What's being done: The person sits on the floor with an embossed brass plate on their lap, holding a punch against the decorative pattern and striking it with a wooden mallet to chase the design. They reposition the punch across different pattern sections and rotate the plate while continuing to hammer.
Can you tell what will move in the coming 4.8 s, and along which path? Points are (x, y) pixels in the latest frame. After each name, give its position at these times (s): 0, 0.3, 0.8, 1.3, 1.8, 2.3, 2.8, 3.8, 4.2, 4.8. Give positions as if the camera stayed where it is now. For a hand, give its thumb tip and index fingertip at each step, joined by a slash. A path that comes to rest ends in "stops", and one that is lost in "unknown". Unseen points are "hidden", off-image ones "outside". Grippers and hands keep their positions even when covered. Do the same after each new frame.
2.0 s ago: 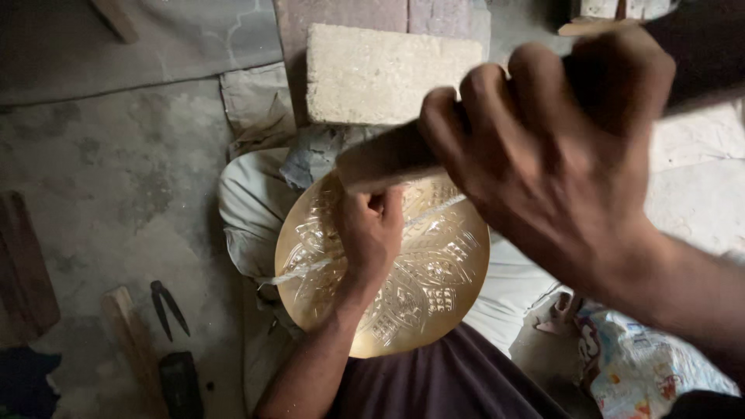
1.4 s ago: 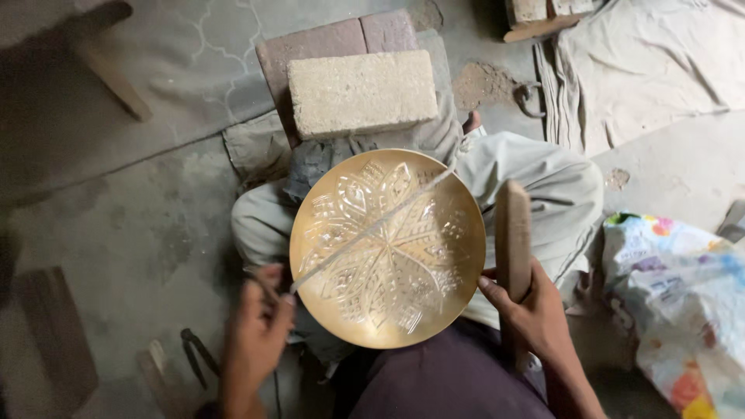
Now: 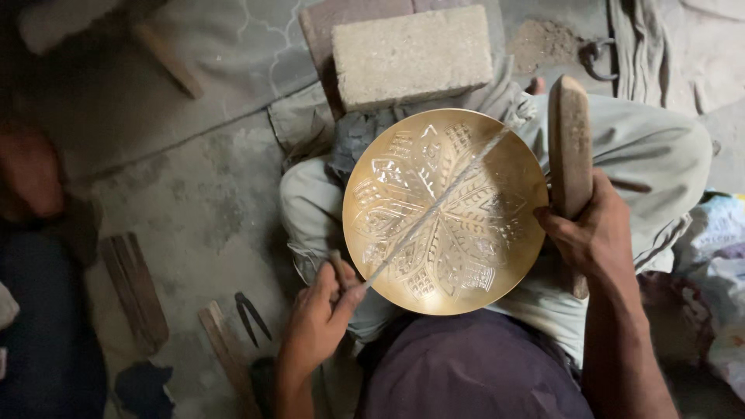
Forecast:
wooden stick mallet: (572, 192) (572, 177) (596, 176) (565, 193) (562, 190) (559, 193) (545, 193) (543, 192) (564, 176) (567, 166)
small metal punch: (341, 272) (314, 250) (386, 132) (427, 145) (432, 150) (434, 150) (432, 150) (431, 144) (427, 143) (426, 140)
left hand: (360, 288)/(349, 280) (335, 258)/(321, 243) (405, 151)/(387, 139) (417, 157)/(433, 138) (413, 153)/(432, 146) (414, 151)/(437, 143) (411, 151)/(428, 150) (406, 150)/(429, 137) (408, 151)/(424, 137) (409, 153)/(422, 136)
right hand: (540, 212)/(566, 184) (545, 203)/(570, 172) (562, 200)/(584, 172) (552, 233)/(574, 174) (547, 226)/(574, 161) (539, 228)/(570, 167) (539, 223)/(557, 164) (550, 212)/(558, 155) (558, 204)/(564, 150) (557, 205)/(558, 146)

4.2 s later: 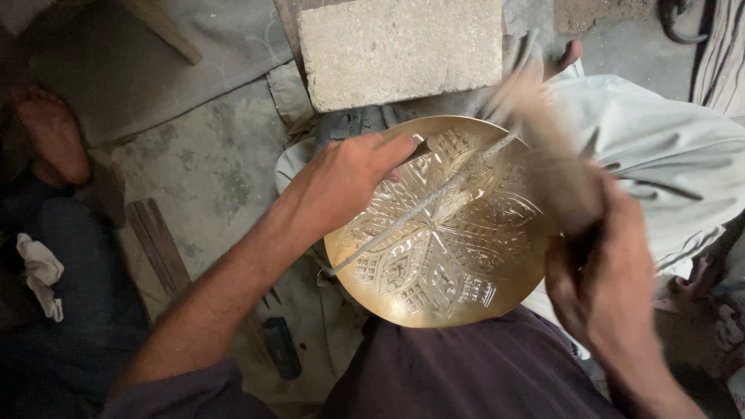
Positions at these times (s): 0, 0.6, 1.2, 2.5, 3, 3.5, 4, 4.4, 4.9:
wooden stick mallet: (575, 204) (578, 196) (547, 208) (590, 171) (583, 161) (582, 154) (568, 141) (560, 135) (566, 125)
small metal punch: (413, 152) (412, 150) (410, 148) (404, 141) (399, 142) (397, 140) (391, 140) (386, 140) (377, 143)
left hand: (391, 161)/(411, 144) (391, 164)/(407, 144) (384, 160)/(405, 141) (385, 160)/(398, 136) (389, 161)/(394, 137) (390, 161)/(390, 137) (384, 163)/(385, 137) (375, 169)/(381, 135) (372, 170)/(374, 136)
right hand: (562, 235)/(580, 173) (558, 240)/(571, 171) (560, 221)/(569, 163) (564, 208)/(592, 141) (565, 199)/(588, 129) (570, 190)/(585, 114) (579, 177)/(587, 112) (569, 170)/(559, 110) (563, 157)/(561, 98)

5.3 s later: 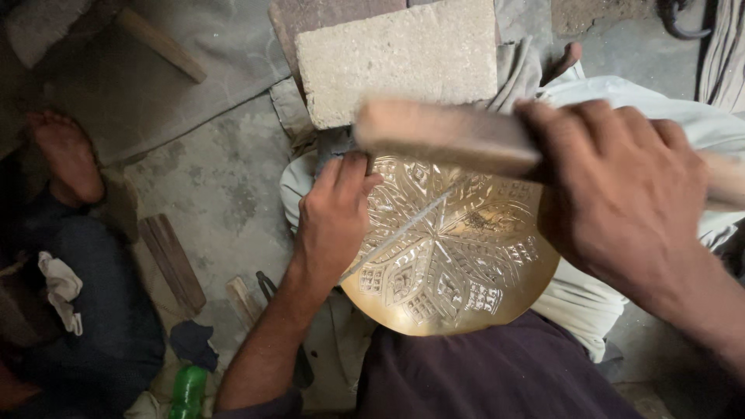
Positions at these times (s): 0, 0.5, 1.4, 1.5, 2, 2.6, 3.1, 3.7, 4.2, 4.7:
wooden stick mallet: (547, 151) (558, 181) (544, 208) (570, 193) (519, 197) (472, 175) (490, 142) (501, 140) (530, 258) (529, 274)
small metal punch: (369, 164) (359, 168) (386, 168) (375, 167) (389, 169) (368, 171) (352, 172) (361, 171) (406, 185) (414, 192)
left hand: (376, 181)/(367, 158) (374, 180)/(358, 158) (382, 186)/(389, 156) (375, 187)/(375, 155) (380, 194)/(379, 164) (363, 188)/(342, 175) (371, 186)/(347, 162) (369, 188)/(357, 166) (381, 187)/(410, 173) (380, 187)/(414, 187)
right hand: (552, 163)/(532, 102) (567, 199)/(559, 130) (563, 224)/(563, 155) (575, 218)/(590, 143) (539, 209)/(539, 141) (519, 182)/(484, 114) (526, 156)/(506, 84) (519, 171)/(512, 90) (549, 287)/(551, 218) (538, 308)/(551, 237)

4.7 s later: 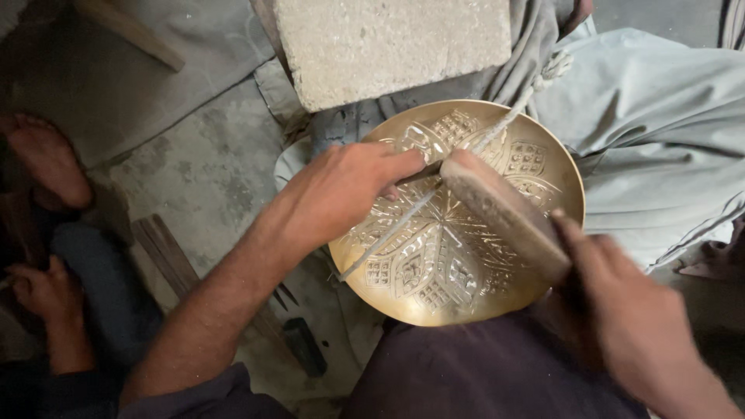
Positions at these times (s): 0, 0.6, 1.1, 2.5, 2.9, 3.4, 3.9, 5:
wooden stick mallet: (553, 254) (541, 260) (661, 216) (547, 378) (547, 378) (547, 378) (572, 244) (418, 184)
small metal punch: (420, 173) (422, 189) (267, 256) (305, 288) (301, 311) (310, 300) (290, 281) hidden
left hand: (383, 170)/(420, 168) (396, 182)/(430, 177) (291, 251)/(272, 241) (328, 290)/(312, 281) (320, 311)/(302, 304) (331, 301)/(314, 293) (317, 277)/(304, 279) (339, 225)/(321, 224)
right hand: (558, 286)/(569, 211) (563, 299)/(577, 227) (634, 229)/(677, 188) (523, 362)/(482, 323) (483, 320)/(448, 298) (563, 374)/(555, 366) (545, 232)/(562, 194) (416, 171)/(351, 148)

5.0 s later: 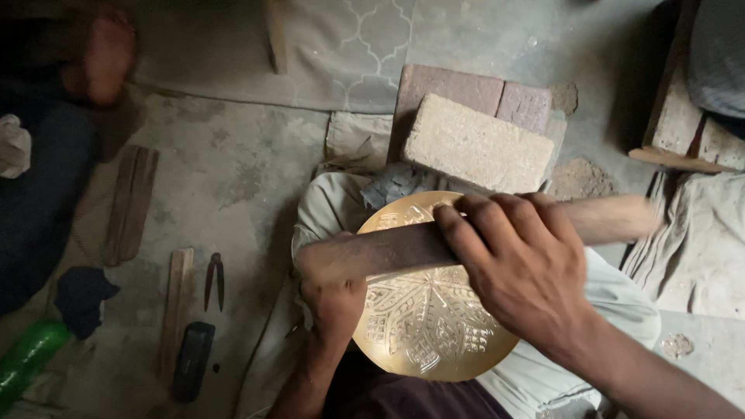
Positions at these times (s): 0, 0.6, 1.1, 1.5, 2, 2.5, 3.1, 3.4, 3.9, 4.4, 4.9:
wooden stick mallet: (477, 240) (570, 245) (580, 226) (503, 192) (564, 219) (561, 304) (585, 303) (566, 258) (534, 204) (526, 205) (526, 196)
small metal punch: hidden (367, 218) (389, 210) (406, 205) (429, 199) (460, 213) (461, 212) (459, 209) hidden hidden hidden
left hand: (358, 252)/(347, 242) (390, 223)/(374, 212) (409, 212)/(391, 201) (396, 228)/(389, 229) (430, 211)/(429, 194) (455, 218)/(475, 209) (437, 215)/(462, 202) (434, 216)/(452, 199) (402, 216)/(390, 212) (396, 229)/(384, 228) (404, 216)/(394, 210)
right hand: (468, 236)/(449, 198) (572, 265)/(580, 208) (584, 247)/(589, 195) (528, 187)/(518, 147) (578, 232)/(576, 198) (564, 322)/(571, 287) (562, 306)/(584, 280) (567, 267)/(569, 237) (535, 228)/(523, 166) (540, 237)/(520, 159) (548, 212)/(529, 169)

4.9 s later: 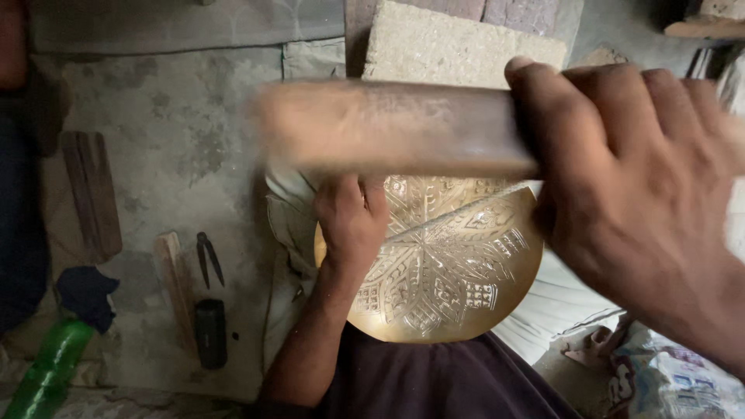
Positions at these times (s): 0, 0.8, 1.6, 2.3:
wooden stick mallet: (524, 133) (591, 168) (569, 135) (617, 215)
left hand: (378, 167)/(366, 161) (402, 153)/(426, 138) (395, 158)/(376, 138) (421, 159)/(440, 124)
right hand: (557, 149)/(526, 90) (586, 179)/(607, 138) (581, 146)/(576, 93) (604, 230)/(628, 180)

